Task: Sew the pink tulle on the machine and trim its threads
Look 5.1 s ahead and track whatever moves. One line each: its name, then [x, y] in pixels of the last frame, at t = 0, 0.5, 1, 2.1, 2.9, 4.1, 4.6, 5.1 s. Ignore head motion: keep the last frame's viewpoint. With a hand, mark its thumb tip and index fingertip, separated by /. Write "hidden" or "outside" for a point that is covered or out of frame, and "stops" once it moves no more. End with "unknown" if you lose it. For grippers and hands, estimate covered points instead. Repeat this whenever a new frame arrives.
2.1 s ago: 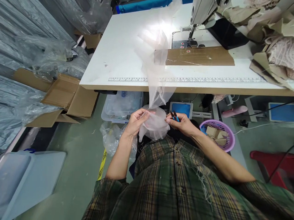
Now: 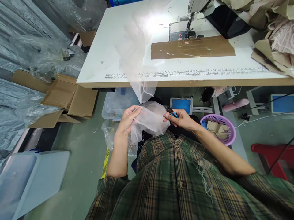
blue and black thread snips: [172, 112] [168, 114] [171, 113] [163, 114] [159, 112] [143, 111] [142, 113] [164, 124]
pink tulle: [150, 119] [150, 119] [151, 119] [149, 119] [150, 121] [142, 119] [143, 121] [149, 123]
left hand: [143, 109]/[141, 111] [146, 112]/[144, 114] [143, 116]/[145, 112] [153, 116]/[153, 116] [154, 113]/[154, 114] [141, 116]/[142, 116] [141, 115]/[142, 117] [146, 121]/[148, 119]
right hand: [164, 116]/[163, 119] [162, 117]/[161, 120] [163, 116]/[163, 120] [156, 114]/[157, 121] [161, 111]/[158, 121] [141, 109]/[146, 118] [141, 111]/[147, 120] [157, 130]/[163, 134]

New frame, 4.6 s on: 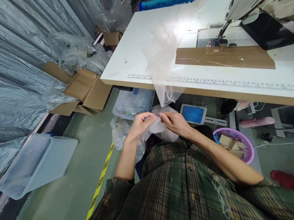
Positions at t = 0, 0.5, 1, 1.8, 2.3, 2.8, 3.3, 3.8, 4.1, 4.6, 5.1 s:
blue and black thread snips: [159, 116] [179, 131] [190, 115] [177, 129] [177, 136] [175, 119] [168, 118] [175, 129] [182, 129] [186, 115] [181, 112]
pink tulle: [158, 124] [164, 127] [168, 122] [165, 121] [167, 126] [163, 128] [163, 130] [162, 130] [163, 129] [168, 122] [167, 110]
left hand: [158, 118]/[157, 120] [162, 125]/[163, 123] [173, 126]/[171, 115] [166, 146]/[159, 154] [166, 120]/[173, 121] [167, 122]/[166, 121] [167, 121]/[166, 122] [168, 128]/[167, 130] [165, 131]/[166, 126] [172, 129]/[171, 118] [158, 118]/[158, 109]
right hand: [158, 114]/[162, 123] [172, 136]/[177, 140] [185, 114]/[183, 112] [167, 132]/[167, 131] [168, 137]/[168, 143] [178, 117]/[173, 129] [169, 118]/[167, 125] [169, 133]/[168, 133] [174, 131]/[177, 136] [181, 114]/[181, 113] [171, 112]/[176, 117]

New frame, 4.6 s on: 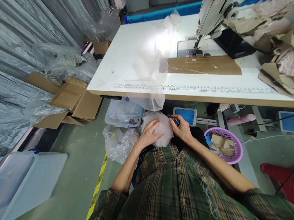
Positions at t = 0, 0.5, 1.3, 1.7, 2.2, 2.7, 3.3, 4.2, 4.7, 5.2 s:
blue and black thread snips: [175, 120] [168, 118] [194, 139] [190, 126] [192, 124] [180, 124] [173, 125] [187, 127] [180, 130] [173, 128]
pink tulle: [159, 127] [154, 117] [170, 136] [167, 132] [168, 133] [165, 134] [163, 135] stops
left hand: [163, 134]/[162, 123] [146, 125]/[145, 117] [181, 148]/[180, 136] [167, 120]/[166, 121] [179, 130]/[174, 128] [175, 127]/[172, 127] [174, 129]/[171, 130] [175, 134]/[172, 131] stops
right hand: [170, 119]/[170, 118] [159, 119]/[164, 123] [180, 145]/[182, 139] [178, 137]/[176, 127] [179, 131]/[179, 131] [182, 125]/[178, 133] [177, 129]/[175, 130] [173, 134]/[177, 133] [182, 129]/[178, 135] [179, 131]/[175, 131]

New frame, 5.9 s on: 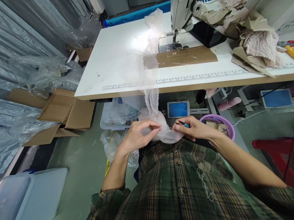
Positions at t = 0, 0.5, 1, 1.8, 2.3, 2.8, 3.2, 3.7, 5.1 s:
blue and black thread snips: [183, 124] [174, 122] [173, 128] [160, 117] [162, 114] [159, 120] [175, 111] [188, 114] [166, 119]
pink tulle: [162, 128] [157, 123] [157, 123] [153, 126] [153, 126] [147, 132] [146, 132] [143, 134] [150, 125]
left hand: [159, 131]/[163, 128] [175, 150]/[179, 150] [166, 129]/[161, 129] [156, 124]/[157, 126] [152, 124]/[152, 127] [140, 123]/[138, 124] [136, 121]/[134, 123] [137, 119]/[135, 121] [147, 114]/[144, 111]
right hand: [171, 128]/[172, 135] [165, 131]/[169, 130] [161, 138]/[168, 137] [159, 117]/[160, 125] [163, 114]/[158, 123] [152, 127]/[154, 127] [168, 113]/[169, 118] [179, 117]/[183, 112] [159, 121]/[163, 126]

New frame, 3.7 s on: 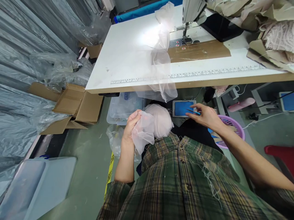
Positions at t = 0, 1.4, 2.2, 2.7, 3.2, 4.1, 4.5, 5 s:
blue and black thread snips: [194, 112] [170, 116] [174, 106] [178, 107] [171, 140] [159, 113] [158, 115] [169, 120]
pink tulle: [147, 128] [154, 121] [157, 116] [160, 110] [158, 122] [156, 127] stops
left hand: [142, 113]/[140, 115] [152, 110]/[149, 107] [166, 127]/[165, 115] [155, 113]/[156, 105] [156, 118]/[166, 120] [157, 119]/[160, 119] [157, 118]/[159, 120] [159, 123]/[155, 123]
right hand: [184, 115]/[189, 110] [164, 117]/[167, 122] [167, 104]/[169, 103] [168, 106]/[168, 109] [165, 148]/[161, 148] [159, 112]/[162, 122] [159, 114]/[163, 123] [162, 123]/[165, 126]

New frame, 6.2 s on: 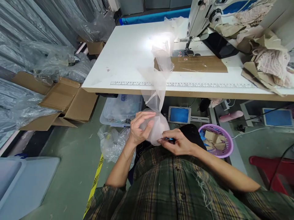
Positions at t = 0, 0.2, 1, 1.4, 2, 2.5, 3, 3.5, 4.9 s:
blue and black thread snips: [169, 140] [169, 150] [156, 119] [159, 123] [155, 124] [167, 125] [175, 115] [176, 109] [176, 123]
pink tulle: [157, 125] [156, 132] [152, 134] [151, 132] [151, 135] [153, 131] [155, 127] [159, 110] [157, 127]
left hand: [153, 122]/[156, 117] [158, 125]/[165, 129] [154, 126]/[158, 126] [154, 125]/[158, 128] [155, 127]/[158, 129] [156, 124]/[155, 120] [156, 125]/[157, 118] [149, 110]/[148, 102] [161, 114]/[159, 115]
right hand: [159, 143]/[164, 148] [162, 154]/[164, 160] [157, 120]/[156, 127] [161, 122]/[160, 131] [155, 123]/[158, 131] [160, 127]/[163, 130] [169, 115]/[171, 114] [168, 107]/[172, 114] [167, 132]/[170, 131]

